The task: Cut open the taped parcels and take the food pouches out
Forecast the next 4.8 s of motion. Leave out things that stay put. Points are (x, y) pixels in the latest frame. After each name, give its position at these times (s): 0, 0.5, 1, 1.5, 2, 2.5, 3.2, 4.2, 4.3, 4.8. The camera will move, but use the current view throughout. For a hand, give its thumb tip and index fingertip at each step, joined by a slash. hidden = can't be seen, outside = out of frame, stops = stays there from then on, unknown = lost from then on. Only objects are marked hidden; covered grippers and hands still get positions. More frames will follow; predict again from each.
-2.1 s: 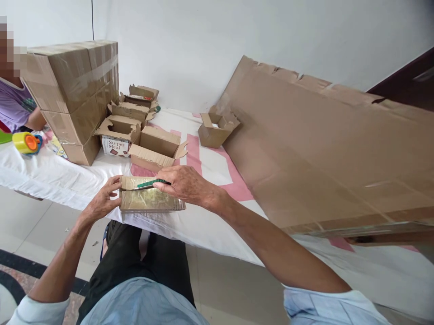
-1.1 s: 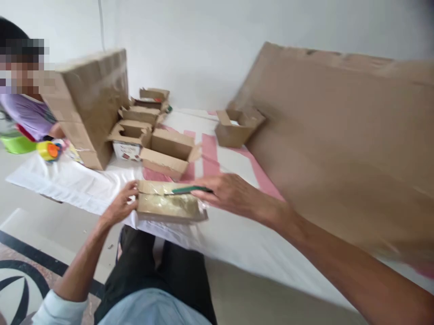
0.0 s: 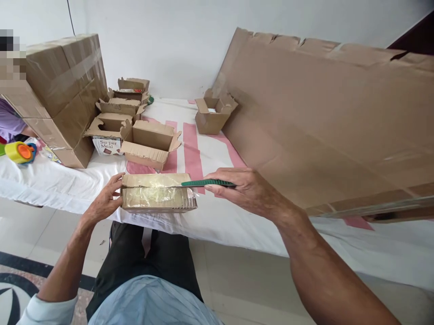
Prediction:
small taped cardboard box: (158, 193) (150, 190) (151, 192) (150, 192) (151, 192) (148, 191) (149, 190) (146, 195) (146, 195) (148, 191)
green utility knife: (206, 183) (195, 178) (166, 187) (164, 190) (173, 191) (228, 176) hidden (210, 209) stops
left hand: (121, 199)/(134, 186) (119, 200)/(130, 186) (121, 202)/(130, 189) (121, 203)/(131, 189) (120, 204)/(130, 190) (122, 199)/(129, 186) (128, 205)/(123, 166) (127, 205)/(126, 170) (127, 204)/(127, 171) (128, 199)/(126, 167)
right hand: (203, 183)/(201, 188) (197, 181)/(189, 181) (173, 187)/(164, 185) (170, 190)/(173, 191) (174, 190)/(179, 192) (227, 182)/(219, 179) (184, 191)/(182, 180) (162, 193)/(167, 170) (165, 191)/(164, 173) (185, 179)/(184, 167)

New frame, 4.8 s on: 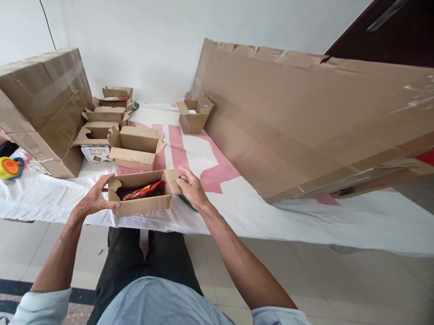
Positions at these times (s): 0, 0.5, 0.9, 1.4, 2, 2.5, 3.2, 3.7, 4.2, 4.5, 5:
red food pouch: (144, 190) (144, 190) (144, 190) (144, 190) (144, 190) (144, 190) (144, 190) (137, 194) (132, 194) (134, 189) (137, 170)
left hand: (121, 204)/(117, 173) (124, 195)/(119, 177) (116, 188)/(119, 180) (110, 183)/(109, 176) (128, 197)/(120, 208) (111, 193)/(108, 197) (125, 201)/(111, 180) (132, 205)/(120, 177) (133, 209)/(120, 173) (132, 210)/(118, 173) (117, 182)/(115, 166)
right hand: (174, 179)/(172, 168) (170, 181)/(167, 170) (168, 183)/(164, 176) (168, 183)/(162, 177) (168, 185)/(163, 178) (167, 186)/(161, 178) (160, 187)/(155, 187) (153, 190)/(149, 190) (149, 189)/(149, 193) (151, 182)/(147, 187) (151, 173)/(149, 176)

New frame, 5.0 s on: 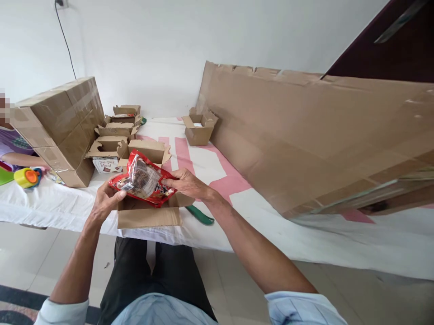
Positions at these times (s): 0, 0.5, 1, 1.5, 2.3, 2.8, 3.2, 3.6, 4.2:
red food pouch: (144, 179) (147, 180) (148, 182) (138, 170) (145, 164) (136, 153) (138, 160) stops
left hand: (126, 190)/(125, 176) (122, 179)/(123, 182) (127, 185)/(122, 186) (122, 176)/(119, 171) (136, 182)/(132, 181) (132, 174)/(131, 172) (134, 178)/(131, 175) stops
right hand: (158, 183)/(156, 186) (157, 181)/(157, 185) (158, 178)/(167, 183) (159, 159)/(155, 158) (149, 172)/(144, 170) (144, 169)/(140, 165) (144, 171)/(144, 169) stops

